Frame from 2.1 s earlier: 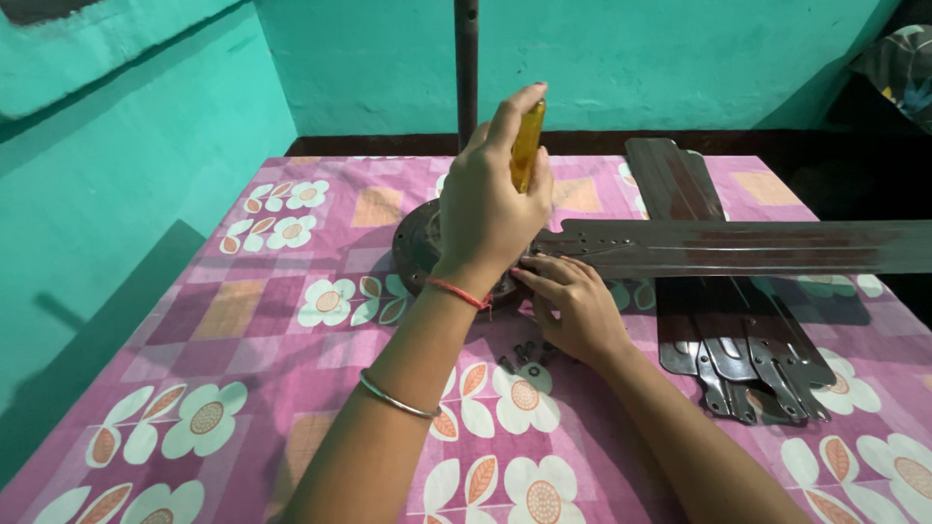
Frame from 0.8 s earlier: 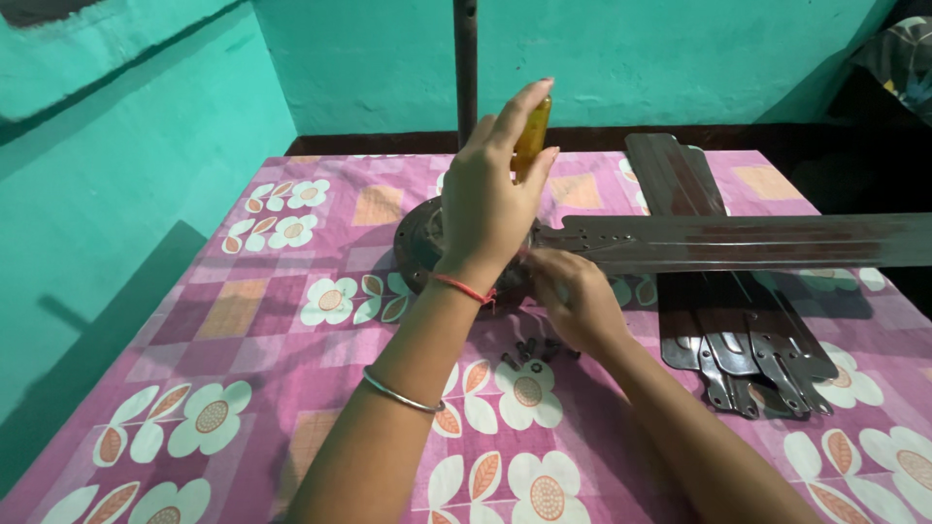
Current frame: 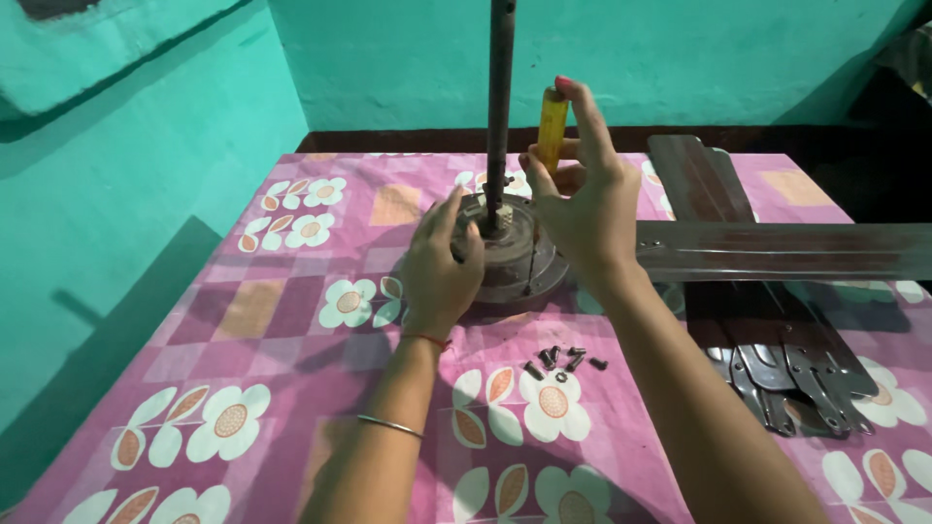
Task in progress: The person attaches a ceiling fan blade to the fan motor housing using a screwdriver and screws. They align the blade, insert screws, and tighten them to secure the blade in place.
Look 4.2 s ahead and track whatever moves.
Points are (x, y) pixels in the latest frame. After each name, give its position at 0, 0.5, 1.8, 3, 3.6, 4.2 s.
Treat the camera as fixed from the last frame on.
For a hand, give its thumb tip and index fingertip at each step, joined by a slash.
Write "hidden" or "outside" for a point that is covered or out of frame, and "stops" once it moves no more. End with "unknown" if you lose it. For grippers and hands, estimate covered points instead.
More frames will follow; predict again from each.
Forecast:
left hand: (470, 230)/(458, 189) (479, 251)/(461, 223) (486, 258)/(461, 227) stops
right hand: (527, 161)/(569, 79) (535, 153)/(566, 81) (535, 165)/(569, 84) (545, 167)/(578, 67) (524, 166)/(562, 77) (543, 160)/(574, 66)

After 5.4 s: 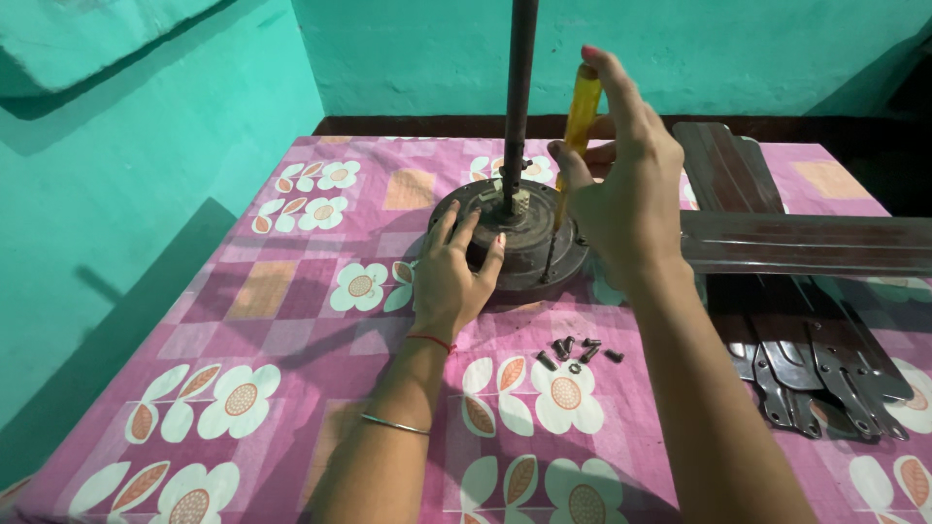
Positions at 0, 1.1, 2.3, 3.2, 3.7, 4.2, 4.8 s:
right hand: (560, 147)/(593, 48) (554, 148)/(599, 39) (567, 151)/(601, 37) (541, 158)/(587, 47) (552, 156)/(583, 51) (568, 156)/(606, 42) (554, 161)/(597, 58)

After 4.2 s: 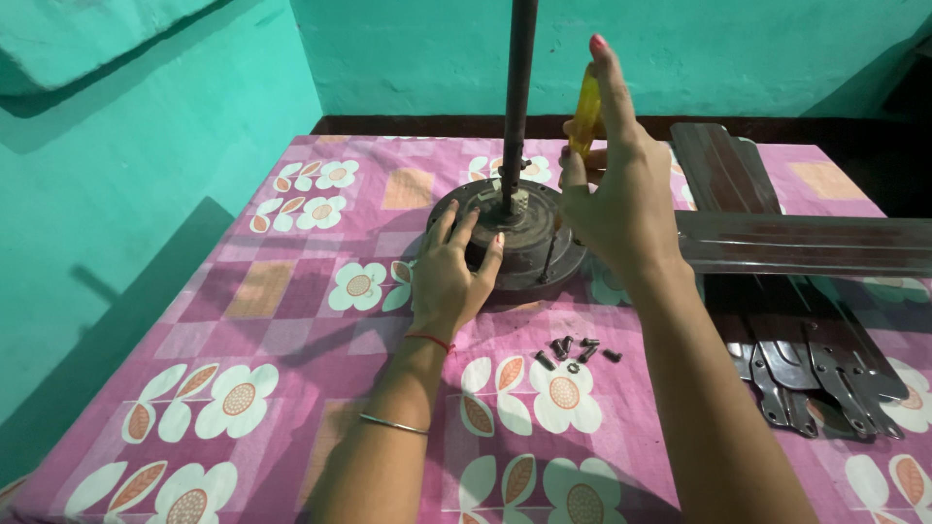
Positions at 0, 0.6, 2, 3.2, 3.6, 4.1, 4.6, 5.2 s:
yellow-handled screwdriver: (580, 146) (577, 148) (574, 265) (613, 308) stops
small dark screw: (542, 278) (542, 278) hidden (546, 237) (551, 238) (572, 249) stops
small metal washer: hidden hidden hidden hidden hidden hidden (572, 254) (590, 302)
left hand: (498, 242)/(474, 211) (498, 242)/(473, 211) (558, 280)/(552, 265) (540, 236)/(540, 226) (546, 234)/(550, 230) (568, 247)/(570, 244) (566, 246)/(557, 254) (572, 251)/(557, 265)
right hand: (567, 154)/(606, 41) (553, 160)/(597, 57) (582, 280)/(576, 262) (563, 259)/(557, 232) (562, 249)/(557, 231) (578, 265)/(576, 247) (581, 273)/(577, 250) (608, 293)/(594, 271)

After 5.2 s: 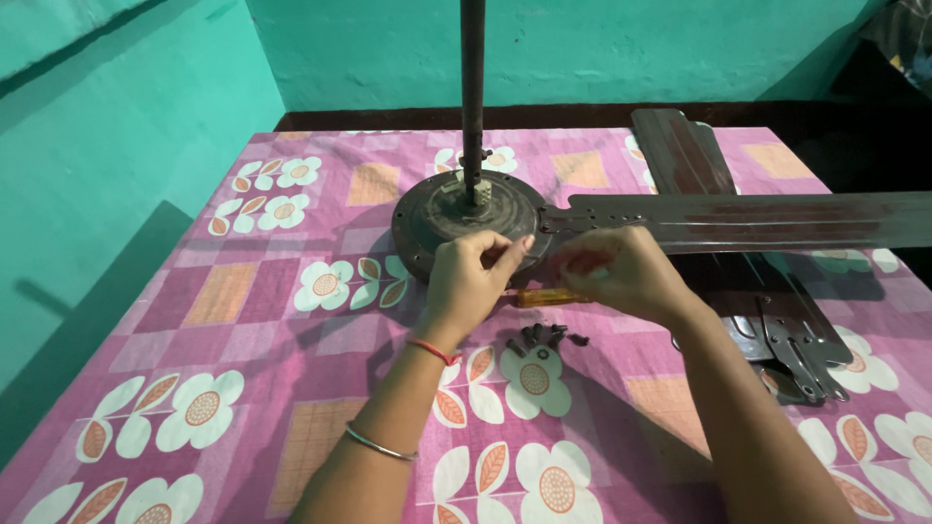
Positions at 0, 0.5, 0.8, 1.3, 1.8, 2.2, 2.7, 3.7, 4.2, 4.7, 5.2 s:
yellow-handled screwdriver: (561, 297) (561, 297) (561, 297) (561, 297) (561, 297) (561, 297) (562, 280) (573, 305) (517, 247) (503, 204) (532, 156)
long dark brown fan blade: (746, 223) (746, 223) (746, 223) (746, 223) (738, 218) (742, 247) (745, 249) (744, 251) (746, 252) (751, 250) (760, 250)
small metal washer: (549, 290) (565, 327) (574, 349) stops
left hand: (529, 239)/(516, 254) (559, 342)/(563, 326) (542, 358)/(549, 343) (509, 227)/(505, 230) (503, 248)/(491, 231) (543, 294)/(534, 281) (534, 287)/(528, 278) (538, 313)/(530, 290) (493, 232)/(493, 210) (500, 202)/(483, 154) (524, 180)/(484, 99)
right hand: (567, 279)/(553, 258) (580, 337)/(566, 324) (588, 350)/(571, 346) (572, 274)/(574, 260) (591, 259)/(565, 220) (593, 275)/(569, 230) (565, 281)/(569, 226) (573, 253)/(577, 231) (582, 232)/(583, 226) (560, 263)/(553, 221) (556, 258)/(547, 226)

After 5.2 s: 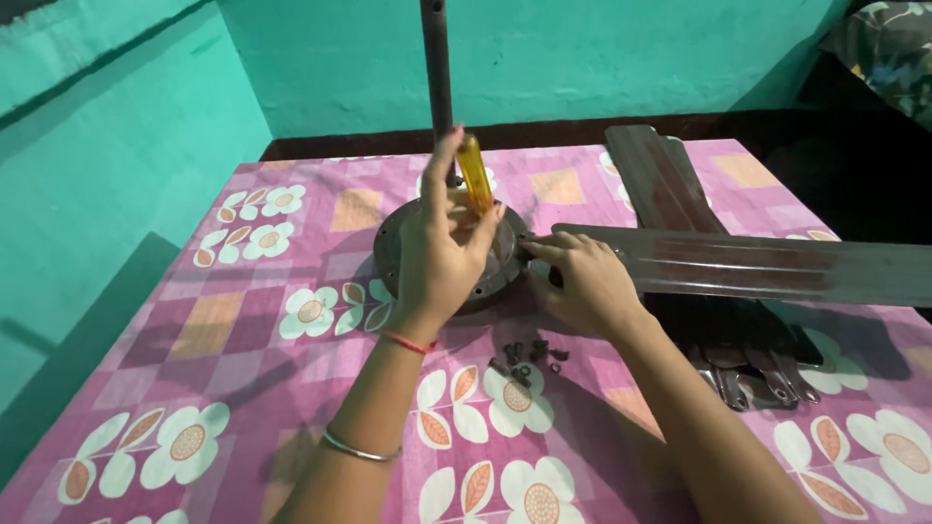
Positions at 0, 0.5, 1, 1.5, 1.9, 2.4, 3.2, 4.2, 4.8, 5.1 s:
yellow-handled screwdriver: (481, 196) (508, 158) (523, 149) (533, 148) (533, 150) (533, 142) (533, 144) (536, 141) stops
left hand: (498, 206)/(453, 133) (529, 167)/(490, 91) (541, 162)/(509, 76) (548, 158)/(523, 74) (547, 159)/(526, 76) (551, 144)/(537, 62) (555, 149)/(541, 60) (563, 133)/(549, 72) (561, 119)/(551, 63) (564, 122)/(552, 67)
right hand: (538, 278)/(528, 247) (540, 267)/(528, 246) (541, 265)/(532, 246) (538, 263)/(531, 245) (537, 263)/(531, 244) (562, 316)/(563, 229) (535, 296)/(536, 243) (542, 288)/(531, 252) stops

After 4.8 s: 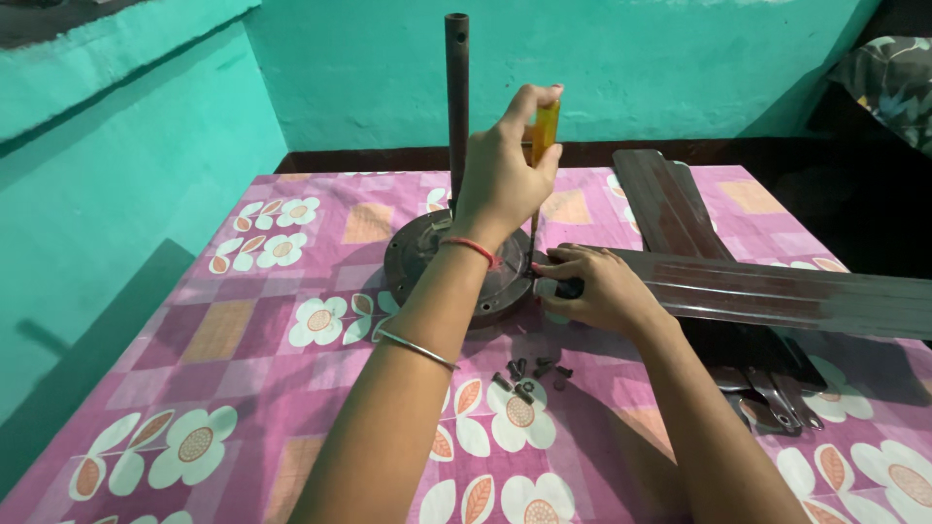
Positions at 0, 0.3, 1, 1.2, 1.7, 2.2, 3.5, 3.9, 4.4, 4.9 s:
yellow-handled screwdriver: (542, 154) (542, 155) (553, 153) (546, 150) (548, 150) (543, 152) (548, 151) (558, 152) stops
left hand: (566, 141)/(557, 89) (569, 144)/(558, 92) (579, 149)/(572, 93) (570, 142)/(564, 89) (574, 144)/(560, 93) (561, 143)/(566, 81) (572, 147)/(561, 90) (580, 147)/(575, 90) (582, 141)/(579, 83) (584, 141)/(582, 80)
right hand: (544, 302)/(535, 267) (541, 301)/(535, 270) (541, 281)/(540, 266) stops

